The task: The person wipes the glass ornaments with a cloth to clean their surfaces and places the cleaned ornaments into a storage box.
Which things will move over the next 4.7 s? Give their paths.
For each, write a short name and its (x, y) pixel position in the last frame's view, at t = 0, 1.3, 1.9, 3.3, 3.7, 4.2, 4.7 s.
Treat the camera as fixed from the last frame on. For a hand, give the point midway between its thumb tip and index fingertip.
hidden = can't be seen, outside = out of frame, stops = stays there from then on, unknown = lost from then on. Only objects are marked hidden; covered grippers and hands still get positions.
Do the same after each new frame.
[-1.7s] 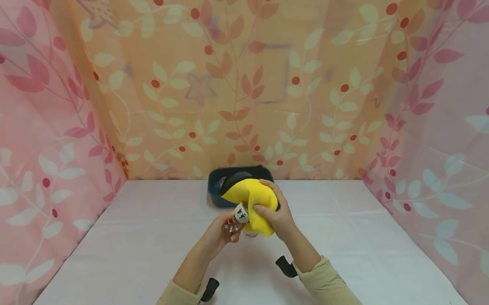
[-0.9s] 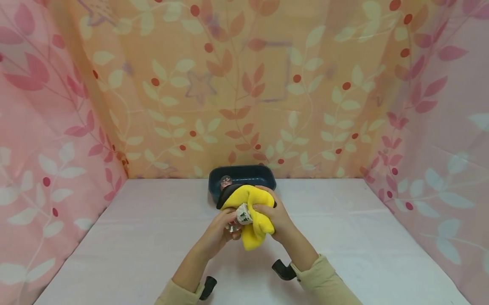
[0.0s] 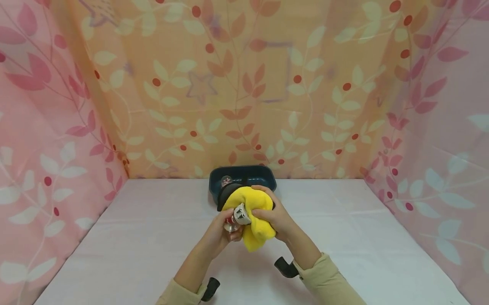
yellow cloth with dark backing: (252, 211) (256, 213) (255, 217) (290, 211) (296, 213) (303, 218) (304, 219)
snow globe with white base: (238, 219) (242, 212) (242, 219) (236, 191) (238, 184) (241, 183) (244, 185)
left hand: (237, 215) (237, 208) (243, 220) (235, 186) (240, 180) (242, 182) (244, 186)
right hand: (249, 201) (258, 198) (255, 206) (298, 197) (304, 200) (309, 204) (312, 205)

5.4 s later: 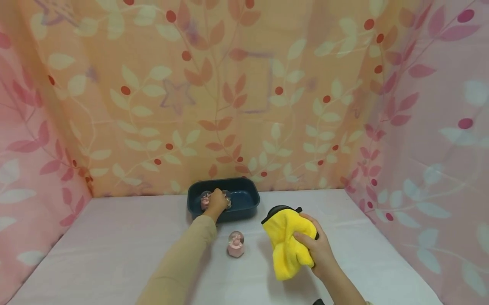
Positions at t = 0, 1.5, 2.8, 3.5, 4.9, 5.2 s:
yellow cloth with dark backing: (290, 241) (282, 239) (281, 236) (279, 234) (277, 236) (273, 230)
snow globe with pink base: (235, 244) (235, 244) (236, 243) (236, 241) (224, 233) (227, 233)
left hand: (222, 197) (214, 231) (233, 247) (238, 250) (230, 240) (235, 240)
right hand: (296, 224) (290, 222) (290, 220) (288, 218) (286, 219) (281, 215)

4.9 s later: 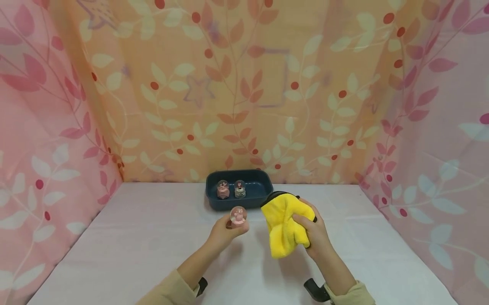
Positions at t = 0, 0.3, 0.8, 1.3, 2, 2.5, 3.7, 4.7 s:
yellow cloth with dark backing: (287, 223) (284, 217) (264, 210) (254, 212) (268, 213) (275, 211) (266, 211) (274, 210)
snow globe with pink base: (238, 218) (241, 217) (247, 217) (250, 219) (254, 223) (249, 214) (252, 224) (250, 212)
left hand: (243, 224) (248, 224) (252, 222) (255, 224) (259, 226) (250, 215) stops
right hand: (296, 208) (291, 204) (266, 212) (250, 219) (268, 205) (280, 203) (268, 201) (274, 207)

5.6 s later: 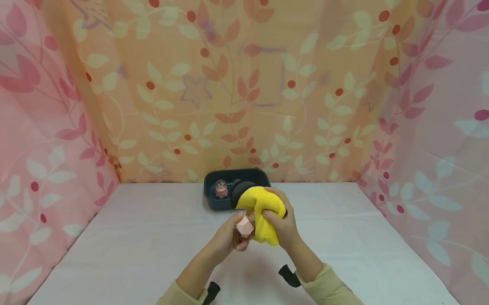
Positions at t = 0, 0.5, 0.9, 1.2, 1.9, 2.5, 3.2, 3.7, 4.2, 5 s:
yellow cloth with dark backing: (262, 210) (261, 216) (271, 210) (257, 212) (256, 207) (259, 207) (269, 206) (252, 209) (258, 206) (261, 210)
snow globe with pink base: (247, 224) (249, 225) (246, 218) (243, 224) (242, 221) (243, 218) (247, 212) (240, 223) (242, 219) (240, 219)
left hand: (247, 222) (247, 222) (244, 215) (246, 211) (242, 218) (242, 213) (243, 211) (240, 216) (243, 217) (238, 218)
right hand: (263, 203) (264, 207) (275, 201) (257, 216) (255, 200) (264, 197) (277, 194) (248, 217) (262, 200) (259, 207)

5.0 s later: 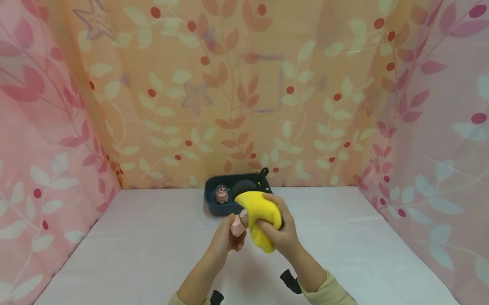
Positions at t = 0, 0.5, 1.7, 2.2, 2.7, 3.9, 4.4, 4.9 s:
yellow cloth with dark backing: (261, 213) (260, 212) (259, 214) (260, 215) (261, 216) (246, 219) (250, 216) (253, 217)
snow globe with pink base: (241, 223) (242, 220) (238, 213) (237, 212) (224, 210) (233, 230) (238, 227) (237, 224)
left hand: (238, 222) (242, 217) (239, 212) (240, 213) (225, 212) (231, 226) (241, 230) (237, 231)
right hand: (259, 211) (261, 201) (262, 205) (261, 207) (263, 207) (245, 215) (247, 211) (253, 206)

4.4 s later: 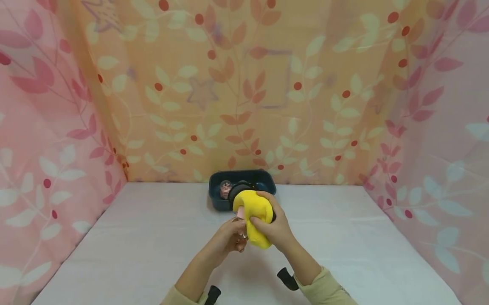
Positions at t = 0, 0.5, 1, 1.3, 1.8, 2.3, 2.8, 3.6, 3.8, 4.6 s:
yellow cloth with dark backing: (254, 213) (257, 214) (262, 219) (257, 211) (246, 220) (255, 218) (261, 219) (250, 217) (251, 216) (259, 211)
right hand: (252, 208) (257, 203) (263, 203) (256, 204) (242, 216) (256, 205) (263, 203) (244, 212) (247, 210) (259, 207)

